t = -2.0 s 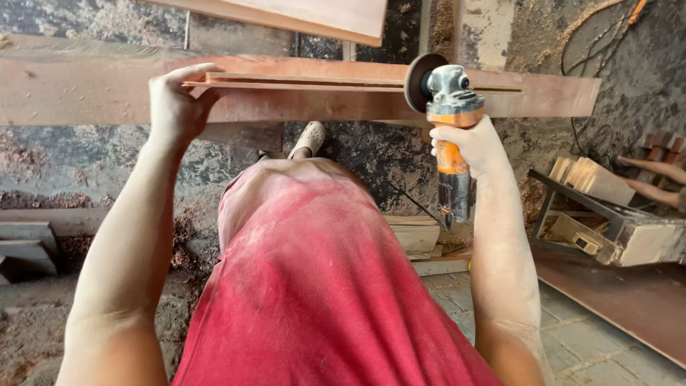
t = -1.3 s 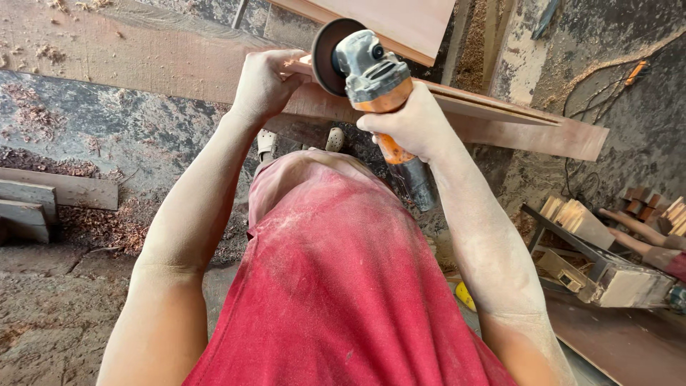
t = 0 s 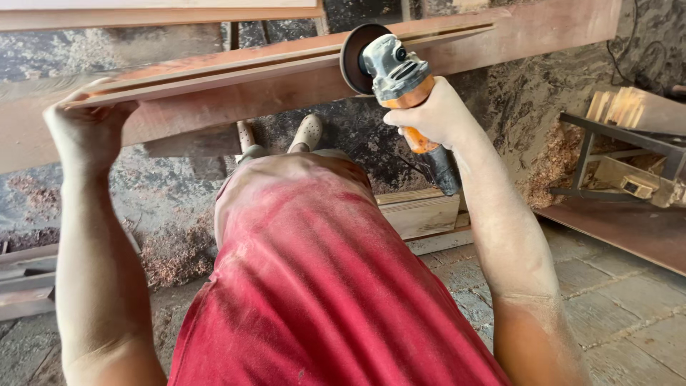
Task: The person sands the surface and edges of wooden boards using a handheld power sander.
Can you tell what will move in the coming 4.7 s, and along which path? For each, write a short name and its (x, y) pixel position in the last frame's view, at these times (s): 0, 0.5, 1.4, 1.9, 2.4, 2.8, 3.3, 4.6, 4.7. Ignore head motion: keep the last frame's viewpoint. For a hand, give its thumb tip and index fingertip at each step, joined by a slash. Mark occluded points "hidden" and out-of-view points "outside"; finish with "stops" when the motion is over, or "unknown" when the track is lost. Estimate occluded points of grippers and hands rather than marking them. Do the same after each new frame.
orange and grey handheld power sander: (408, 100) (516, 79) (353, 95) (477, 87) (542, 128) (510, 137) (484, 135) (450, 126) (453, 137)
smooth pale pink wooden board: (289, 66) (291, 66) (281, 83) (262, 69) (344, 48) (292, 48) (137, 7) (165, 12) (165, 12)
left hand: (131, 95)/(123, 86) (136, 105)/(127, 89) (134, 108)/(122, 97) (111, 108)/(106, 99) (217, 43)/outside (332, 38)/(308, 31) outside outside outside
right hand: (386, 120)/(392, 107) (497, 87)/(499, 73) (339, 122)/(348, 101) (454, 97)/(458, 82) (535, 121)/(535, 113) (503, 131)/(498, 124) (475, 132)/(474, 125) (440, 121)/(440, 113) (443, 132)/(445, 124)

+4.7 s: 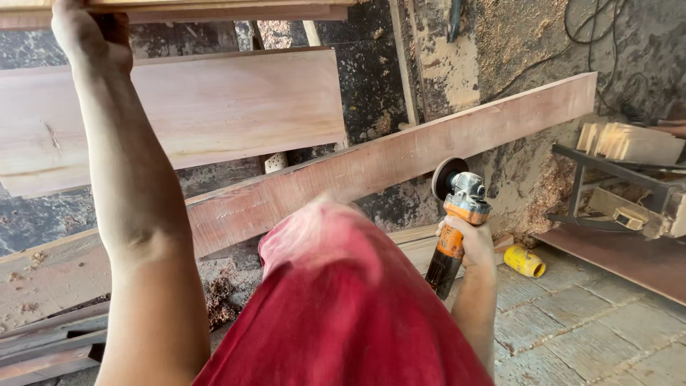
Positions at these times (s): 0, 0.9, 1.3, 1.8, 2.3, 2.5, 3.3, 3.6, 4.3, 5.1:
orange and grey handheld power sander: (459, 221) (504, 225) (496, 224) (450, 180) (433, 195) (443, 206) (399, 192) (365, 195) (485, 159) (424, 173)
smooth pale pink wooden board: (171, 116) (171, 116) (171, 116) (196, 112) (223, 107) (170, 120) (174, 129) hidden hidden hidden
yellow wooden board with orange patches: (182, 4) (321, 183) (306, 164) (333, 169) (346, 170) stops
left hand: outside (302, 209)/(304, 201) (303, 193)/(307, 190) (286, 218)/(285, 219) (171, 127)/(180, 130) (182, 116)/(187, 136) (238, 206)/(223, 198) (261, 231)/(227, 221) (249, 237)/(216, 234) (257, 226)/(222, 220)
right hand: (449, 219)/(450, 207) (497, 227)/(494, 212) (490, 226)/(484, 211) (439, 182)/(437, 174) (423, 198)/(425, 185) (432, 207)/(434, 196) (384, 199)/(388, 193) (361, 211)/(366, 195) (472, 160)/(472, 154) (410, 181)/(413, 174)

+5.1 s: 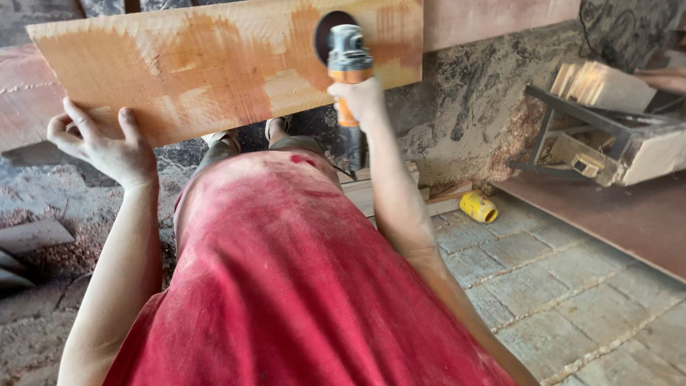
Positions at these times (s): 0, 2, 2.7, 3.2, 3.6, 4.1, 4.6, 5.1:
orange and grey handheld power sander: (348, 81) (394, 93) (369, 98) (425, 107) (365, 122) (403, 98) (409, 88) (383, 82)
left hand: (128, 124)/(68, 106) (63, 68)/(34, 82) (66, 56)/(33, 68) (65, 65)/(32, 77) (69, 59)/(43, 77) (60, 56)/(67, 74) (61, 70)/(64, 86) (71, 75)/(54, 89)
right hand: (330, 89)/(335, 83) (379, 101)/(383, 93) (354, 101)/(359, 97) (408, 107)/(413, 100) (350, 127)/(355, 119) (387, 105)/(392, 92) (393, 86)/(397, 79) (366, 84)/(371, 80)

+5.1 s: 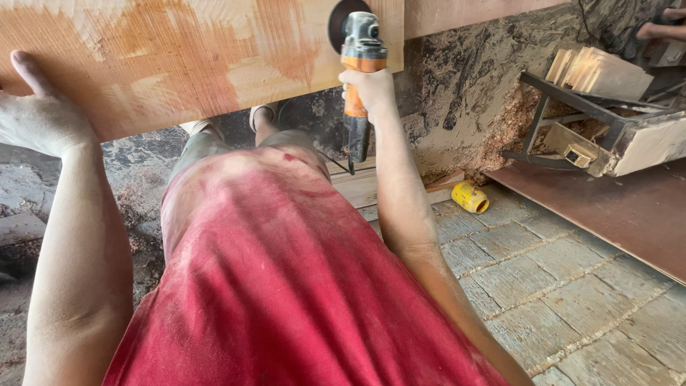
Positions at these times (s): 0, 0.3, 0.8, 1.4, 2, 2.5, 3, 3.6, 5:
orange and grey handheld power sander: (361, 73) (325, 74) (396, 32) (291, 21) (388, 18) (341, 27) (289, 31) (398, 23) (360, 37)
left hand: (24, 64)/(8, 79) (17, 57)/(11, 75) (14, 65)/outside (18, 49)/outside (27, 63)/(3, 81) (29, 53)/(2, 73) (30, 55)/(14, 72) (13, 56)/(38, 79) (12, 48)/(33, 61)
right hand: (344, 75)/(349, 71) (311, 84)/(317, 74) (377, 33)/(381, 26) (279, 38)/(289, 28) (369, 25)/(373, 14) (323, 34)/(328, 26) (280, 48)/(288, 40) (380, 26)/(384, 22) (343, 46)/(348, 39)

